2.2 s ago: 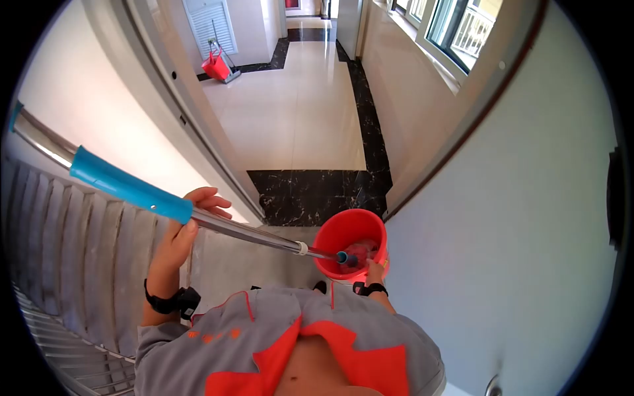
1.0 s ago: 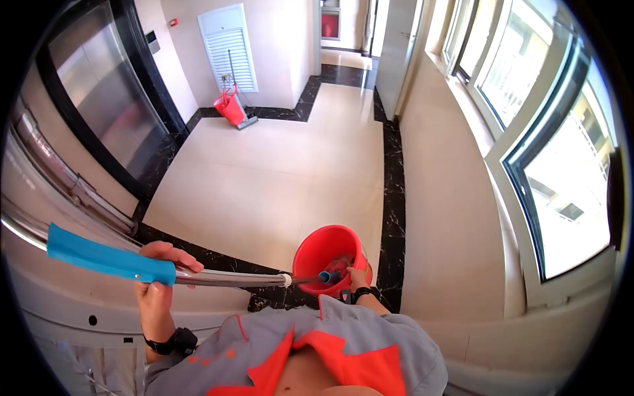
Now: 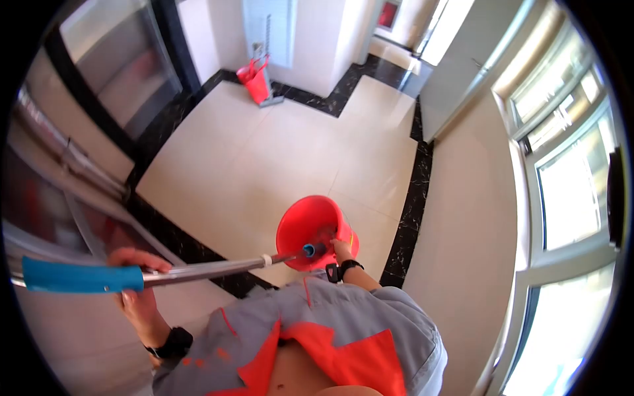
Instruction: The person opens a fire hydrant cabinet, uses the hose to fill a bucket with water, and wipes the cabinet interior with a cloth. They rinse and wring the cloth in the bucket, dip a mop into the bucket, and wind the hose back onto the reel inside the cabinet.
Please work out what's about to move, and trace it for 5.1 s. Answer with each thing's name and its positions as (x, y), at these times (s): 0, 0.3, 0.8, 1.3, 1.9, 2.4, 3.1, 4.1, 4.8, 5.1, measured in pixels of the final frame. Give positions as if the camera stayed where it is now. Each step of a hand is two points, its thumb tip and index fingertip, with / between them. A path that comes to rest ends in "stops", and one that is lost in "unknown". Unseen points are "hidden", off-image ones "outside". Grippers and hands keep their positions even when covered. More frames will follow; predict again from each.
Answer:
red plastic bucket: (315, 233) (303, 221) (256, 245) (232, 270) (238, 274) stops
mop with steel and blue handle: (154, 277) (167, 250) (148, 272) (146, 275) (145, 295) (159, 326) (167, 360) (142, 276) stops
frosted glass hydrant cabinet door: (40, 203) (40, 203) (40, 203) (40, 203) (40, 203) (40, 203) (40, 203) (28, 187) (36, 204) (40, 210)
left hand: (126, 297)/(129, 242) (144, 227)/(147, 205) (126, 260)/(123, 252) (130, 268)/(127, 266) (150, 273)/(148, 274) (163, 309)/(163, 311) (165, 344)/(168, 351) unknown
right hand: (330, 240)/(332, 243) (319, 220)/(322, 224) (264, 239)/(268, 241) (240, 265)/(244, 266) (297, 229)/(299, 233) (316, 199)/(317, 204) (258, 161)/(260, 165) (197, 134)/(200, 138) (166, 137)/(169, 142) (150, 138)/(153, 142)

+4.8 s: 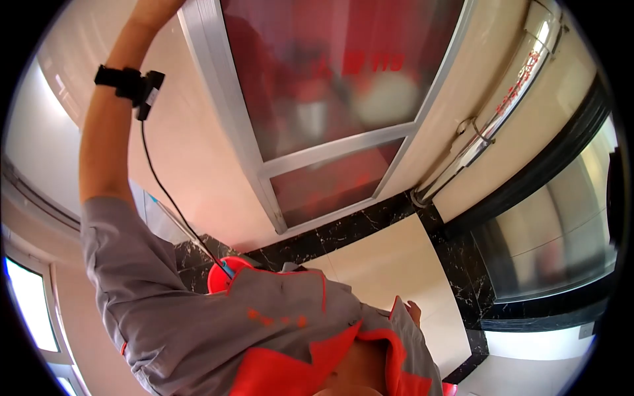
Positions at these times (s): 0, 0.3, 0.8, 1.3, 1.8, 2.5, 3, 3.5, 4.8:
frosted glass hydrant cabinet door: (337, 69) (339, 76) (347, 74) (492, 125) (522, 132) (487, 113) stops
red rubber hose with nozzle: hidden hidden hidden hidden (281, 55) (270, 70) (259, 89) (272, 72) (287, 227)
right hand: (409, 302)/(404, 301) (414, 286)/(411, 286) (413, 300)/(410, 300) (418, 260)/(411, 255) (477, 266)/(467, 258) (441, 240)/(433, 237) (412, 162)/(402, 162) (367, 121)/(356, 119) (257, 264)/(263, 263)

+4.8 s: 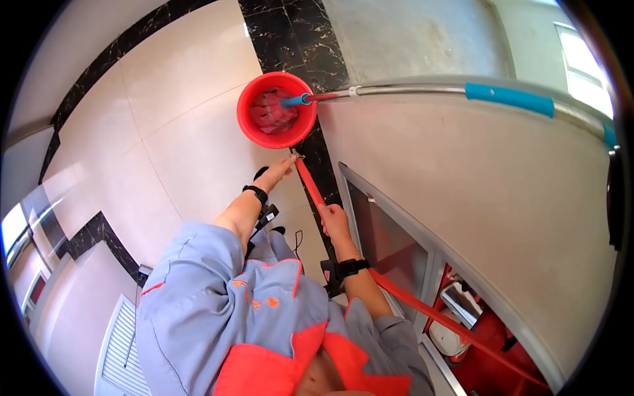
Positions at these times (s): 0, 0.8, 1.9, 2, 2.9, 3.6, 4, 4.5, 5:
red rubber hose with nozzle: (371, 272) (302, 164) (291, 164) (290, 165) (372, 219) (399, 251) (406, 254) (451, 264) (477, 237)
left hand: (294, 158)/(290, 165) (287, 158)/(288, 161) (284, 153)/(295, 161) (284, 151)/(295, 158) (312, 153)/(320, 158) (316, 142)/(321, 146) (326, 168)/(326, 168) (369, 224)/(368, 217) (388, 228)/(383, 222)
right hand: (321, 206)/(322, 213) (289, 146)/(290, 155) (289, 138)/(289, 149) (287, 137)/(289, 148) (373, 252)/(390, 227) (426, 287)/(433, 289) (382, 235)/(383, 236) (401, 319)/(399, 314) (480, 286)/(480, 284)

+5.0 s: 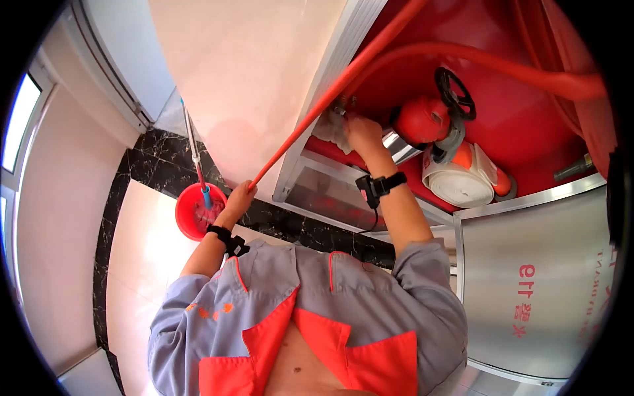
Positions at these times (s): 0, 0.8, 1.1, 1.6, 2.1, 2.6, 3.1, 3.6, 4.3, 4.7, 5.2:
red rubber hose with nozzle: (315, 114) (313, 119) (313, 121) (312, 119) (313, 114) (304, 103) (301, 109) (300, 115) (302, 151) (281, 166) (286, 178)
grey-white cloth: (332, 129) (332, 129) (332, 129) (332, 129) (324, 129) (322, 124) (327, 140) (326, 132) (333, 146) stops
right hand: (343, 124)/(350, 123) (347, 119)/(352, 115) (349, 116)/(352, 111) (349, 117)/(353, 115) (330, 140)/(335, 128) (332, 140)/(328, 129) (331, 152)/(328, 147) (320, 149)/(330, 132) (324, 150)/(326, 140) (321, 129)/(327, 113) (321, 123)/(330, 112)

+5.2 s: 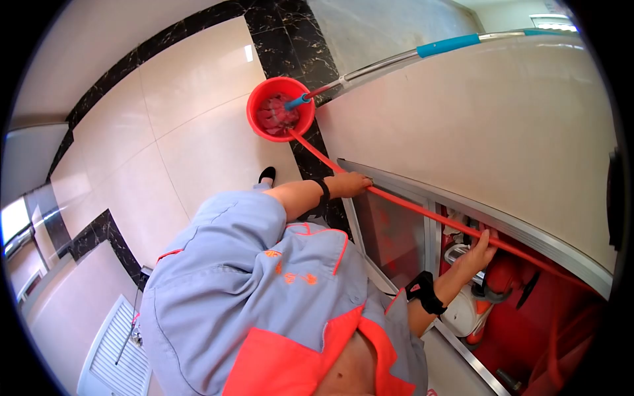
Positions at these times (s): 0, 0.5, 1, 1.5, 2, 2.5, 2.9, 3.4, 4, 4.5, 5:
red rubber hose with nozzle: (416, 209) (412, 222) (415, 209) (437, 214) (515, 244) (456, 218) (449, 215) (443, 212) hidden hidden (432, 205)
left hand: (364, 191)/(368, 187) (349, 188)/(359, 183) (320, 167)/(321, 165) (444, 193)/(425, 193) unknown
right hand: (487, 231)/(493, 226) (479, 257)/(478, 255) (484, 242)/(484, 242) (484, 233)/(485, 231) (487, 221)/(489, 217) stops

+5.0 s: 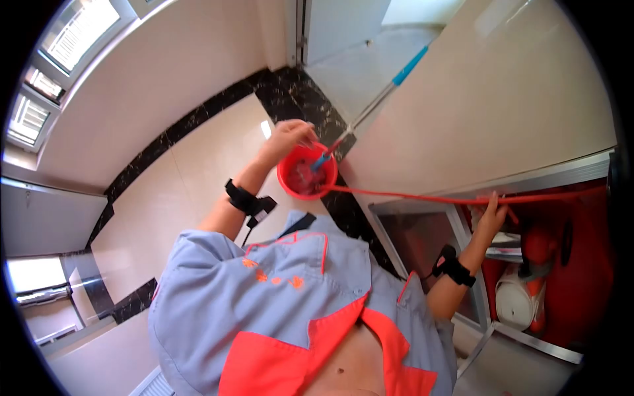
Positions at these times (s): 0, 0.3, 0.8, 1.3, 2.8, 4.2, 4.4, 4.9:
mop with steel and blue handle: (388, 88) (388, 88) (388, 88) (388, 88) (388, 88) (319, 94) (300, 92) (330, 78)
red rubber hose with nozzle: (446, 200) (438, 199) (440, 208) (444, 234) (468, 223) (461, 219) stops
left hand: (309, 125)/(313, 137) (263, 167)/(266, 176) (254, 211)/(256, 216) (265, 208)/(265, 213) (368, 79)/(371, 79) (336, 105)/(331, 103) (318, 100)/(311, 100) (334, 81)/(339, 75)
right hand: (494, 195)/(498, 192) (494, 193)/(494, 194) (496, 204)/(496, 203) (504, 231)/(502, 230) (491, 216)/(490, 216) stops

